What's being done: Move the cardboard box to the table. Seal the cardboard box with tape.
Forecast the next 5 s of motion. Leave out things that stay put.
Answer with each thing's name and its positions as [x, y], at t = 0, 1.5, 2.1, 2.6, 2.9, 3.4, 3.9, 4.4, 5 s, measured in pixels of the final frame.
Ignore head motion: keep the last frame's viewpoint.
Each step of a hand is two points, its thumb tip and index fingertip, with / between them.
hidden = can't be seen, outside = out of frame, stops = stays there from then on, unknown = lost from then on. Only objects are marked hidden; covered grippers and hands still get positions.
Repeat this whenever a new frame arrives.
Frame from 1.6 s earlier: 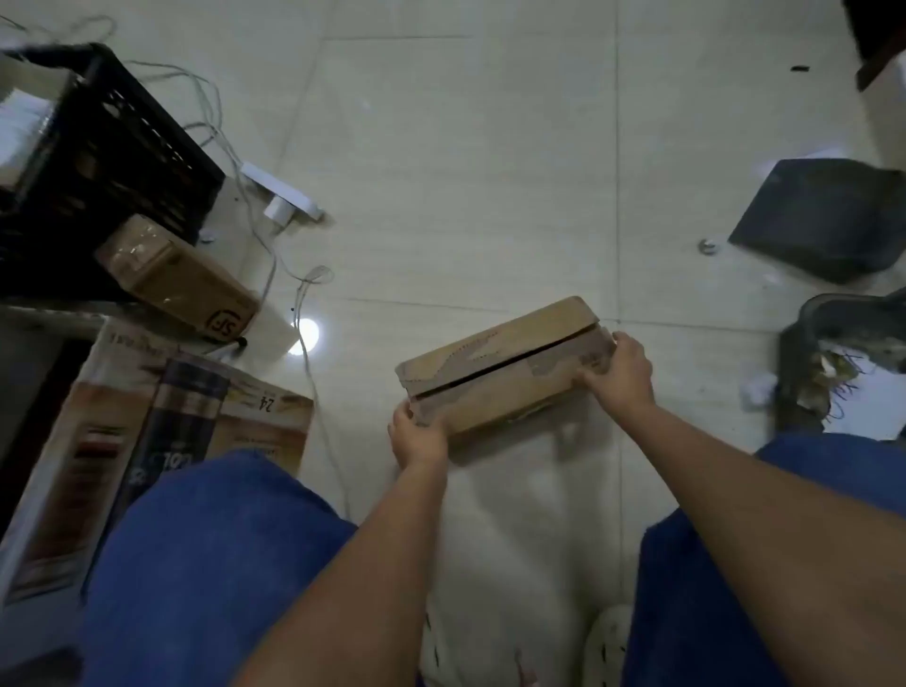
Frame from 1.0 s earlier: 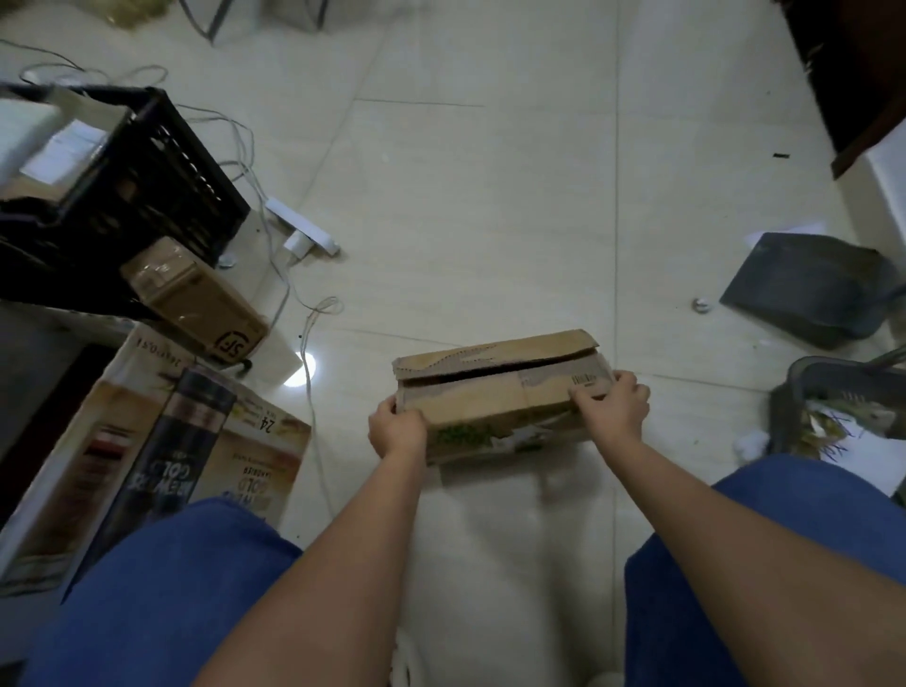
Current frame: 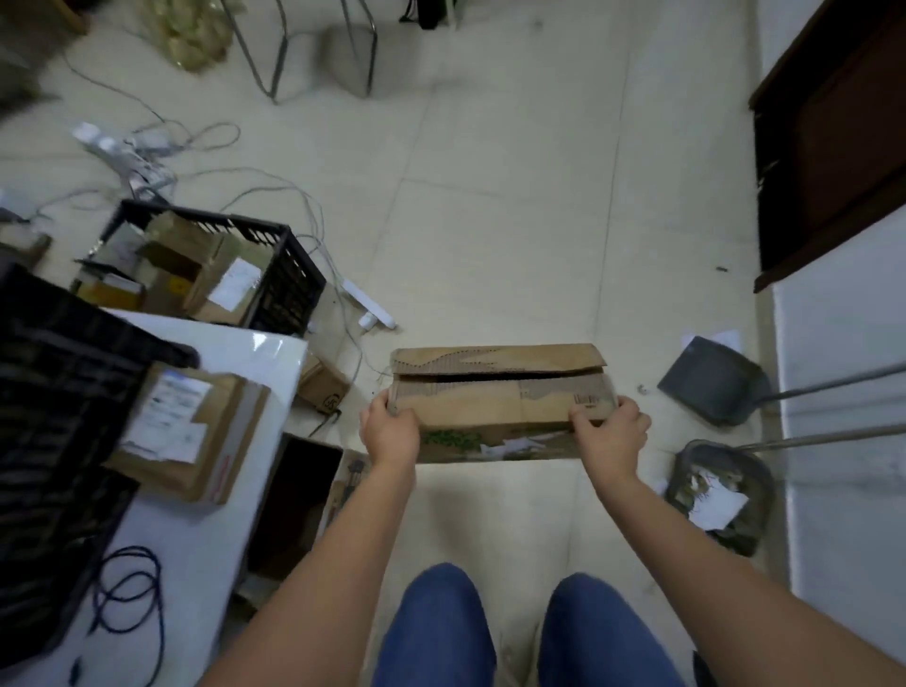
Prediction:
long brown cardboard box: [500, 404] outside outside outside outside outside outside outside outside
left hand: [398, 409]/[395, 389] outside outside outside outside outside outside outside outside
right hand: [575, 409]/[616, 402] outside outside outside outside outside outside outside outside

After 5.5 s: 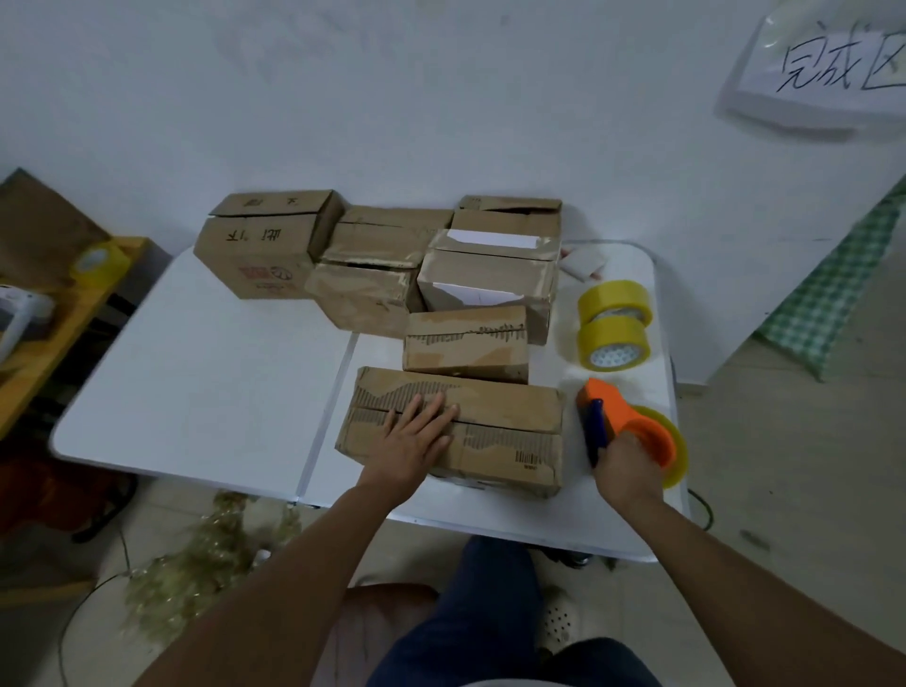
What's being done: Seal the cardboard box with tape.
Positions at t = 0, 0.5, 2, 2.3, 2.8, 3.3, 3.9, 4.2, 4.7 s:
orange and blue tape dispenser: [631, 435] [478, 390] [451, 393] [468, 394] [460, 404] stops
left hand: [448, 434]/[454, 402] [447, 435]/[450, 411] [375, 372]/[379, 390] [334, 375]/[341, 392] [328, 392]/[334, 403] [339, 395]/[347, 407] [350, 426]/[349, 424] [350, 394]/[364, 391] [384, 463]/[398, 374]
right hand: [600, 443]/[605, 445] [481, 347]/[490, 380] [429, 363]/[457, 377] [431, 364]/[461, 370] [429, 375]/[465, 384] [425, 378]/[461, 384] stops

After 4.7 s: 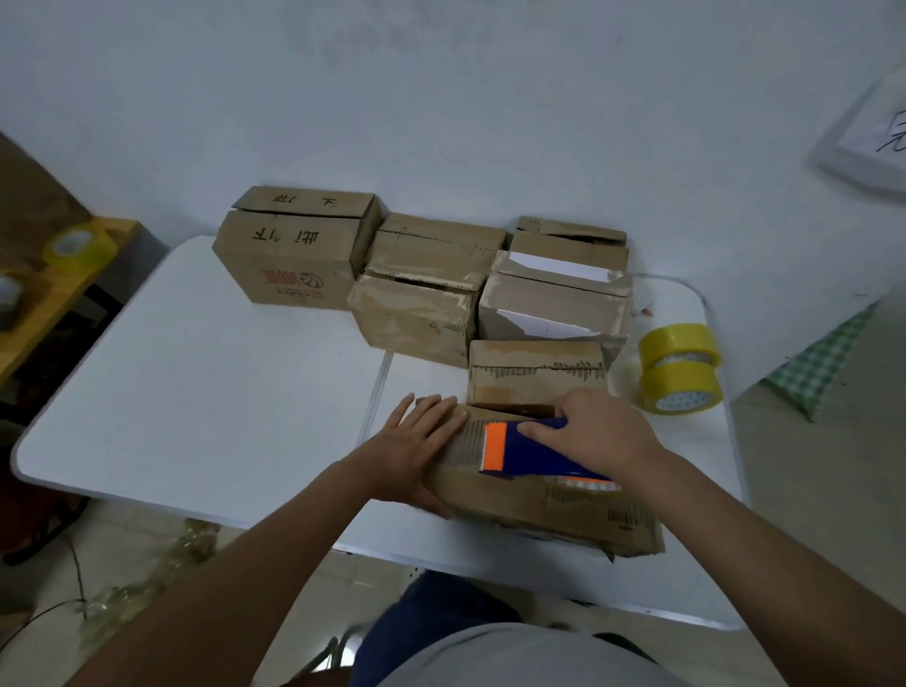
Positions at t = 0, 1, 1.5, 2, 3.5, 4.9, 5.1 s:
long brown cardboard box: [529, 484] [403, 450] [411, 443] [412, 440] [322, 390] stops
orange and blue tape dispenser: [546, 452] [425, 421] [462, 440] [502, 445] [461, 427] [509, 454] [520, 455]
left hand: [452, 513]/[465, 410] [345, 459]/[383, 375] [373, 476]/[414, 382] [391, 482]/[425, 389] [360, 455]/[399, 372] [431, 405]/[421, 367] [432, 406]/[422, 366]
right hand: [516, 421]/[558, 433] [402, 391]/[448, 405] [433, 402]/[482, 413] [473, 411]/[510, 430] [447, 400]/[473, 425] [498, 430]/[527, 458] [508, 431]/[536, 459]

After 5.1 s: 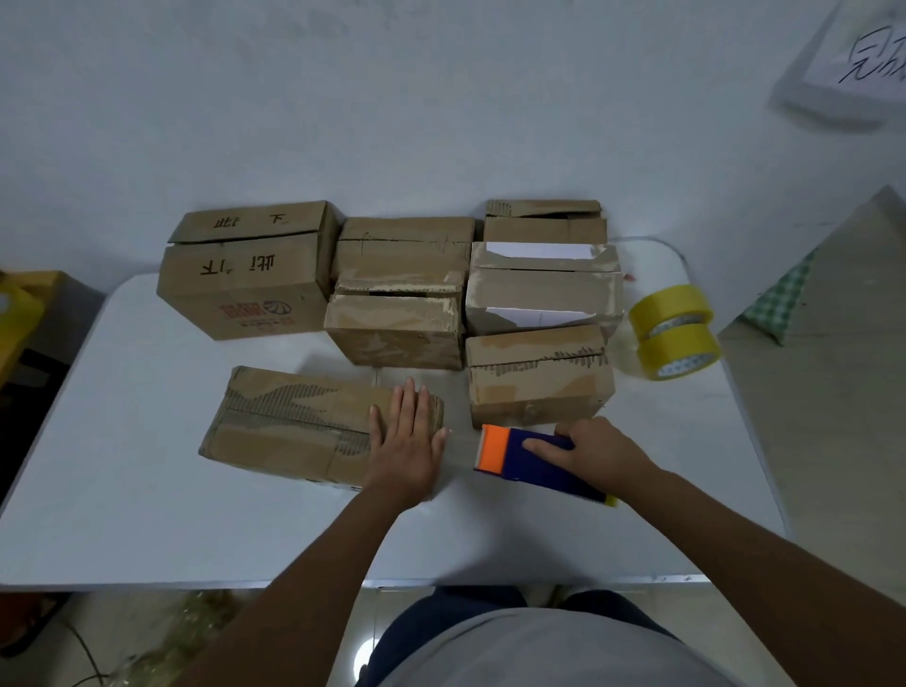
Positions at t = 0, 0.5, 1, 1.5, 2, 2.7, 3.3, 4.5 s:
long brown cardboard box: [323, 429] [322, 426] [322, 426] [319, 428] [321, 426] [320, 403] [307, 404] [313, 416]
orange and blue tape dispenser: [542, 460] [540, 472] [493, 455] [486, 449] [539, 449] [523, 464] [523, 464] [425, 469]
left hand: [441, 427]/[419, 383] [448, 432]/[419, 386] [436, 430]/[418, 387] [435, 435]/[417, 385] [433, 469]/[422, 406] [360, 515]/[356, 436] [331, 530]/[341, 448] [359, 441]/[378, 438]
right hand: [525, 438]/[557, 459] [528, 455]/[525, 434] [483, 439]/[488, 428] [475, 426]/[496, 433] [522, 441]/[535, 413] [380, 487]/[360, 494] [461, 477]/[440, 471] [436, 438]/[447, 457]

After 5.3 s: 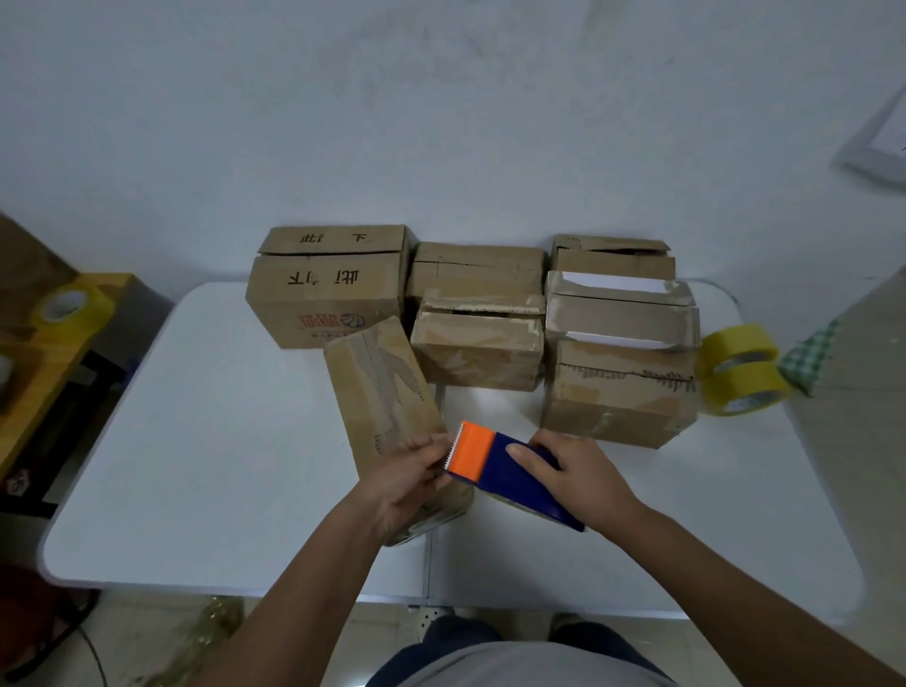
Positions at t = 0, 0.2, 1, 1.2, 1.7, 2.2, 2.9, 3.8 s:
long brown cardboard box: [395, 422] [395, 422] [395, 422] [395, 422] [395, 422] [395, 422] [376, 428] [379, 422]
orange and blue tape dispenser: [512, 475] [514, 471] [537, 483] [535, 484] [557, 467] [552, 464] [513, 490] [503, 486]
left hand: [454, 439]/[466, 442] [446, 437]/[462, 444] [383, 469]/[389, 480] [379, 486]/[383, 488] [332, 535]/[338, 539] [354, 537]/[342, 552] [330, 522]/[294, 533] [300, 542]/[314, 533]
right hand: [517, 446]/[520, 454] [515, 443]/[518, 452] [505, 449]/[531, 461] [498, 458]/[525, 461] [520, 447]/[542, 441] [511, 446]/[545, 443] [474, 467]/[514, 469] [471, 467]/[517, 469]

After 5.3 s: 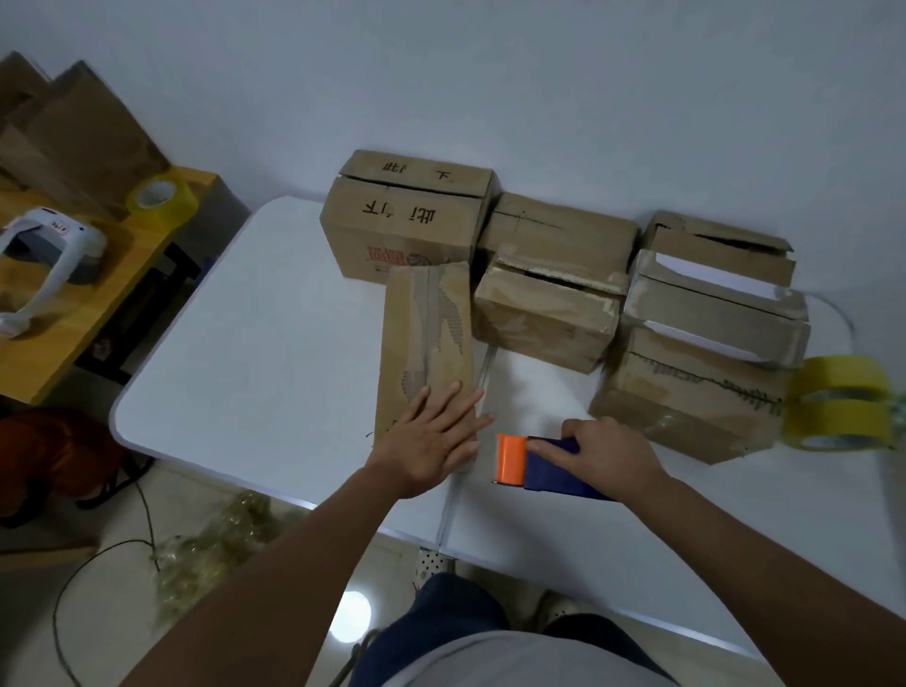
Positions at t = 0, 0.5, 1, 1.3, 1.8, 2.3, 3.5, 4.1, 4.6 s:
orange and blue tape dispenser: [556, 466] [588, 474] [563, 460] [546, 453] [600, 437] [591, 457] stops
left hand: [474, 439]/[489, 407] [472, 442]/[480, 438] [474, 444]/[478, 440] [476, 439]/[477, 437] [476, 441]/[479, 439] [475, 442]/[480, 441] [456, 458]/[464, 411] [472, 461]/[464, 417] [465, 460]/[465, 414]
right hand: [533, 439]/[570, 450] [567, 448]/[605, 461] [554, 446]/[578, 440] [540, 438]/[565, 436] [588, 428]/[614, 433] [501, 474]/[497, 435] [525, 452]/[520, 461] [523, 445]/[518, 455] [502, 431]/[501, 439]

